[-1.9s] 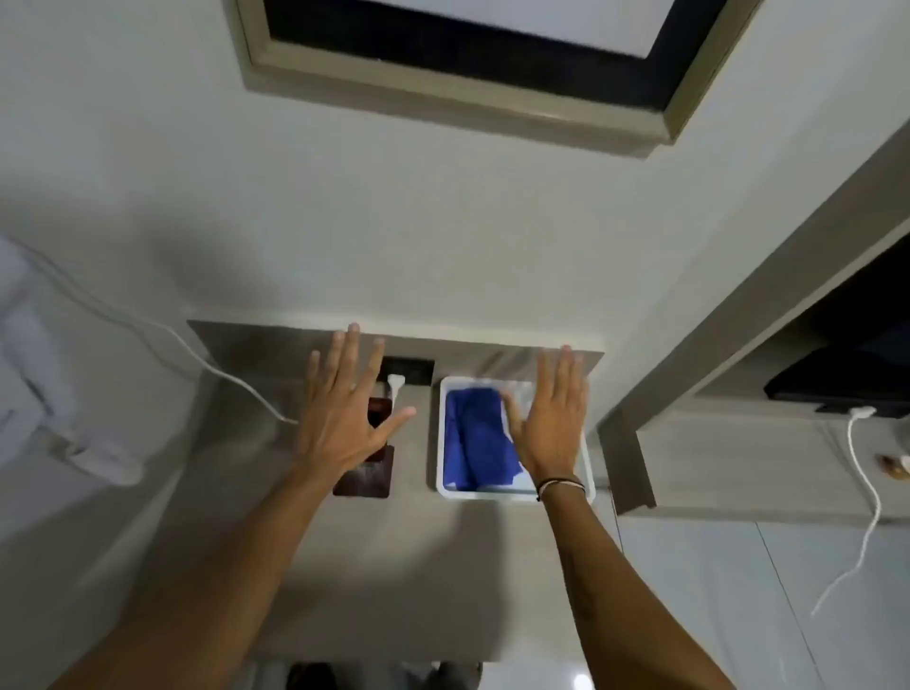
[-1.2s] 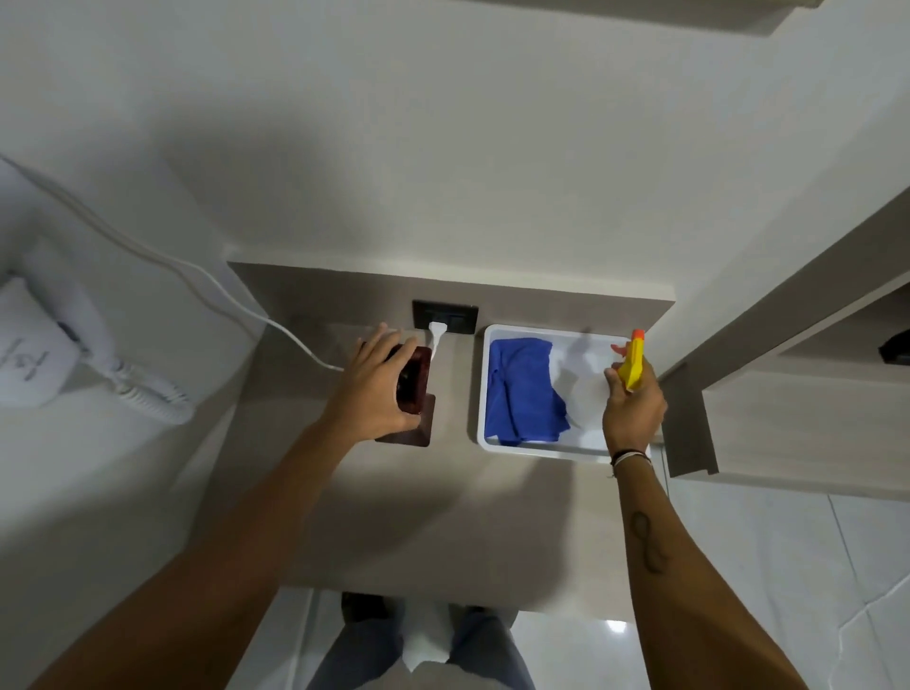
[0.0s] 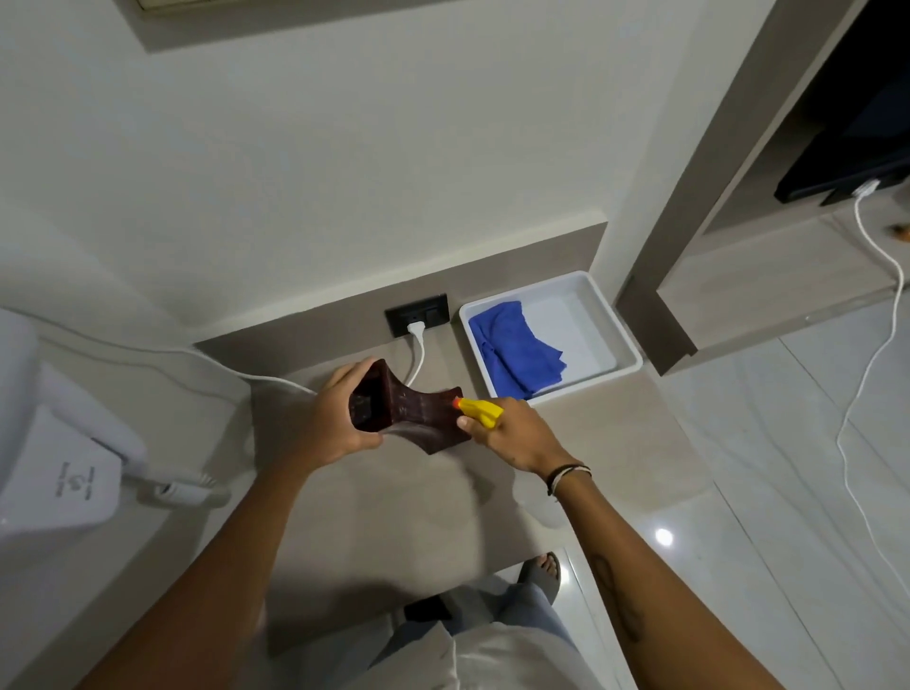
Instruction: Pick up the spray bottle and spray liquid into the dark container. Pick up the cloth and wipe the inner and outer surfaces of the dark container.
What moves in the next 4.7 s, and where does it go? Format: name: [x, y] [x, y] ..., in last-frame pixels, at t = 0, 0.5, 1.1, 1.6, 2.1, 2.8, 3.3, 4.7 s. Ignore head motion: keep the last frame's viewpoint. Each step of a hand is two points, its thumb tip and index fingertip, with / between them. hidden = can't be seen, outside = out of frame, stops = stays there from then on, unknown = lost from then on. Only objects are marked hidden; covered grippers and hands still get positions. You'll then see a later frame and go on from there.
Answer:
dark red vase-shaped container: [407, 408] [396, 411] [405, 413] [398, 418] [408, 433] [404, 418] [408, 413] [431, 379]
spray bottle with yellow trigger head: [512, 452] [473, 464] [507, 472] [470, 484] [506, 495] [478, 490] [541, 488] [591, 329]
left hand: [382, 443]/[370, 361] [391, 403]/[372, 374] [374, 448]/[361, 364] [391, 404]/[373, 403] [379, 389]/[370, 366] [384, 398]/[349, 421] [390, 390]/[350, 412] [446, 410]/[404, 337]
right hand: [459, 414]/[466, 412] [423, 430]/[423, 418] [464, 436]/[486, 450] [424, 450]/[435, 446] [463, 463]/[474, 459] [428, 459]/[446, 459] [488, 453]/[507, 455] [501, 336]/[507, 312]

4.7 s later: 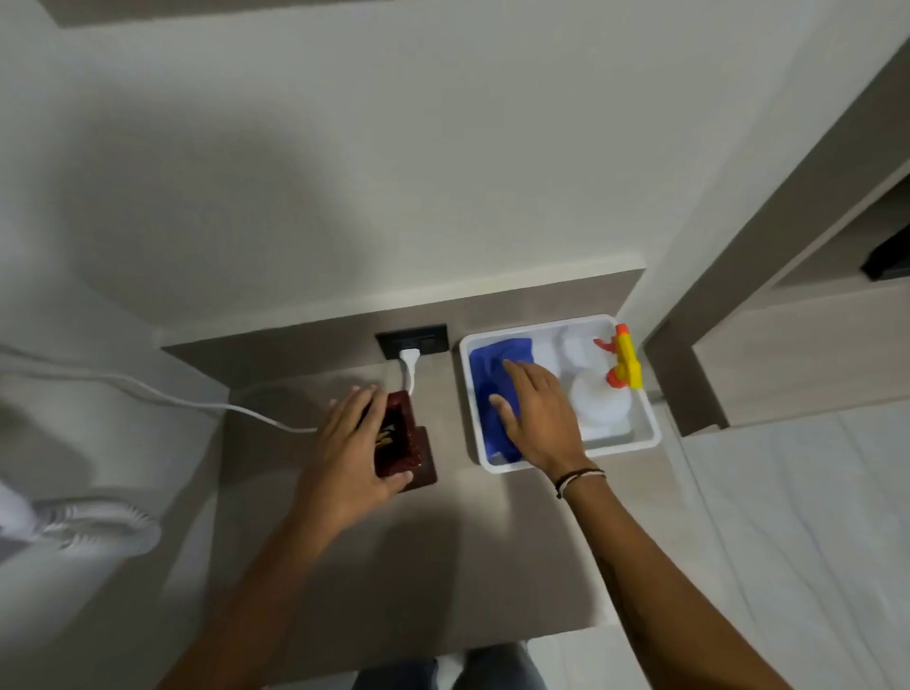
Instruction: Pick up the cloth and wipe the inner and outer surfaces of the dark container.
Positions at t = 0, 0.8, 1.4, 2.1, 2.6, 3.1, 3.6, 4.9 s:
dark red vase-shaped container: [401, 441] [396, 440] [324, 457] [350, 459] [345, 458] [345, 463] [345, 461] [335, 470]
blue cloth: [495, 391] [507, 370] [369, 465] [366, 460] [367, 463] [415, 459] [433, 483] [393, 444]
left hand: [415, 476]/[380, 383] [408, 467]/[379, 386] [337, 501]/[324, 416] [343, 497]/[329, 415] [340, 500]/[329, 411] [331, 499]/[318, 412] [338, 503]/[290, 406] [326, 518]/[293, 435]
right hand: [495, 392]/[508, 361] [527, 378]/[524, 349] [400, 503]/[393, 439] [379, 504]/[373, 435] [366, 487]/[370, 435] [429, 485]/[426, 435] [446, 474]/[440, 431] [401, 478]/[399, 427]

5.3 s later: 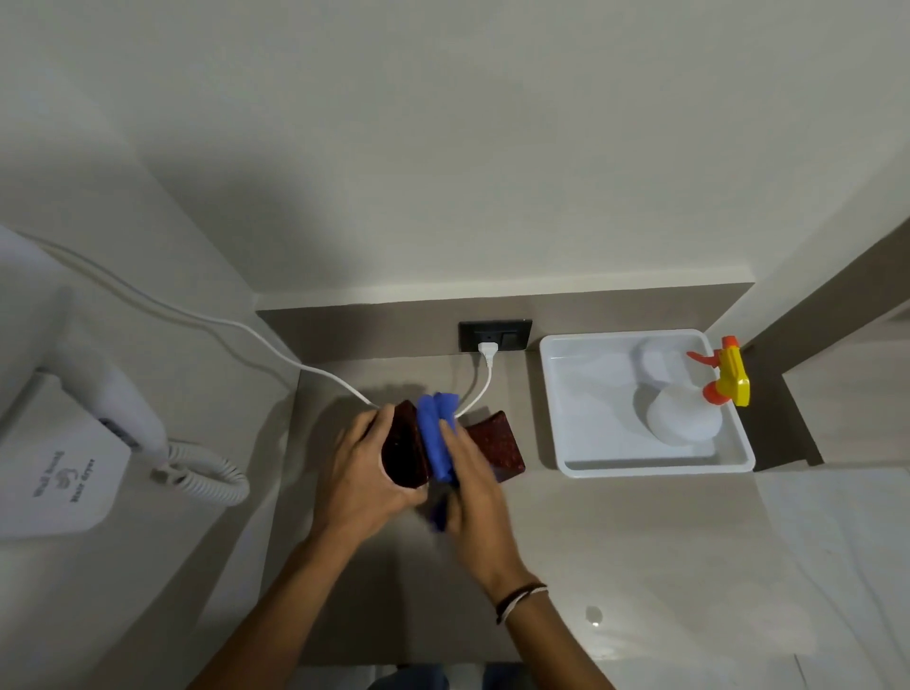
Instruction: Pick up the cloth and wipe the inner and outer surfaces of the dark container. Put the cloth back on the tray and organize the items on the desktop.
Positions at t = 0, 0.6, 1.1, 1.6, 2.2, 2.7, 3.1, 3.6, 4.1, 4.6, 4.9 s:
dark red vase-shaped container: [442, 445] [446, 436] [456, 446] [454, 447] [425, 439] [438, 447] [453, 455] [422, 449] [439, 446] [455, 429] [469, 426]
blue cloth: [435, 442] [512, 468] [404, 439] [400, 446] [488, 449] [510, 456] [403, 454] [476, 451] [492, 448] [590, 374] [593, 403]
left hand: [428, 493]/[394, 412] [435, 447]/[382, 380] [414, 490]/[391, 415] [414, 475]/[391, 413] [419, 479]/[387, 406] [432, 474]/[385, 396] [421, 488]/[395, 425] [410, 499]/[389, 401] [429, 495]/[405, 398] [470, 469]/[443, 377] [497, 463]/[457, 370]
right hand: [444, 479]/[445, 422] [524, 464]/[532, 423] [411, 480]/[420, 417] [410, 485]/[415, 424] [509, 464]/[504, 417] [523, 467]/[519, 417] [413, 504]/[413, 440] [486, 492]/[491, 430] [505, 484]/[500, 427] [611, 399]/[604, 351] [559, 436]/[568, 374]

